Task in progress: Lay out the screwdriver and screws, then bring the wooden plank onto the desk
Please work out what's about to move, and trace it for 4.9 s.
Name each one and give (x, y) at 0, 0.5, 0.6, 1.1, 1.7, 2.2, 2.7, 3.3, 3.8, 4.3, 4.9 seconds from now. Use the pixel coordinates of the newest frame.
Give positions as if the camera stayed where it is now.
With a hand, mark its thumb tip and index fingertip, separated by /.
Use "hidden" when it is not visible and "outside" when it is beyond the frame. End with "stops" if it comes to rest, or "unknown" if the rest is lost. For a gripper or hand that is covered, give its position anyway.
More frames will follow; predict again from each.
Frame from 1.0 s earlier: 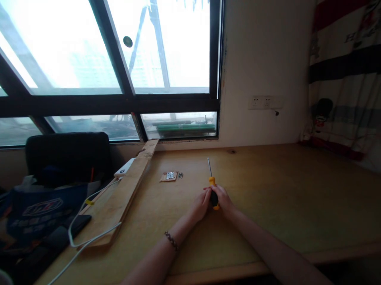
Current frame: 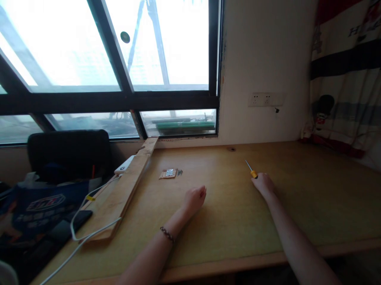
left hand: (205, 190)/(202, 198) (206, 191)/(202, 199) (206, 191)/(203, 199) (206, 191)/(203, 199) (205, 191)/(203, 198) (198, 187)/(196, 191) (183, 174)/(180, 173) (183, 174)/(181, 174) (183, 175)/(180, 175) (183, 175)/(183, 174) (185, 174)/(184, 176)
right hand: (253, 178)/(257, 179) (252, 179)/(257, 179) (252, 179)/(257, 179) (253, 180)/(255, 180) (253, 179)/(257, 180) (232, 178)/(232, 170) (225, 184)/(223, 178) stops

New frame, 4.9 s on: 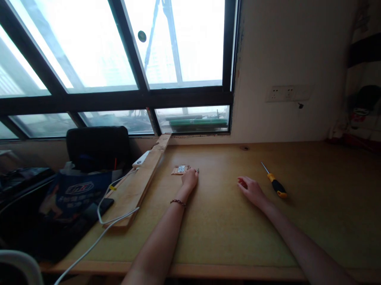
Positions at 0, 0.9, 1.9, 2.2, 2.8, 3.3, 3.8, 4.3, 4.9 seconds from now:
small bunch of dark screws: (198, 171) (238, 184) (235, 185) (234, 184) (248, 175) (252, 179) (252, 179) hidden hidden
left hand: (196, 171)/(195, 173) (241, 186)/(241, 191) (238, 188)/(241, 191) (236, 186)/(239, 192) (227, 181)/(226, 182) (190, 169)/(188, 168) (190, 170)/(189, 170) stops
right hand: (240, 184)/(237, 180) (238, 181)/(237, 181) (236, 184)/(236, 184) (237, 183)/(235, 179) (246, 175)/(246, 176) (252, 179)/(253, 179) (253, 179)/(255, 180) (260, 178)/(261, 177) (259, 176)/(260, 171)

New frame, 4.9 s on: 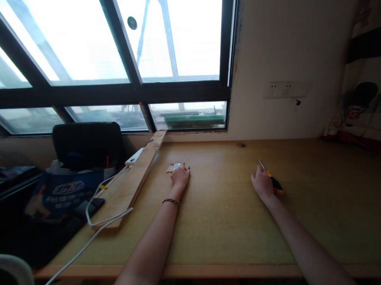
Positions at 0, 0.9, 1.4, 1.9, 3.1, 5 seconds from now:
single dark screw: (189, 168) (224, 173) (242, 174) (252, 177) hidden (259, 178)
left hand: (188, 169)/(186, 171) (223, 173)/(223, 178) (232, 180)/(231, 180) unknown
right hand: (255, 174)/(257, 168) (231, 180)/(228, 176) (239, 177)/(238, 180) (253, 177)/(254, 180) (258, 175)/(258, 177) (136, 187)/(141, 185)

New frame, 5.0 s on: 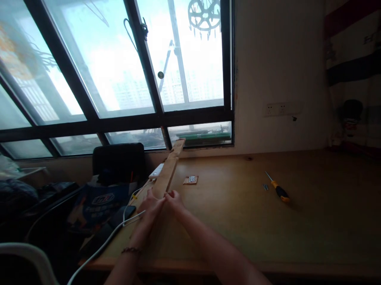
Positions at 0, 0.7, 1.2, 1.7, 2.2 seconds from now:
long wooden plank: (162, 185) (225, 186) (229, 188) (230, 187) (232, 187)
right hand: (164, 193)/(167, 192) (230, 184)/(227, 183) (233, 186)/(230, 186) (234, 186)/(232, 187) unknown

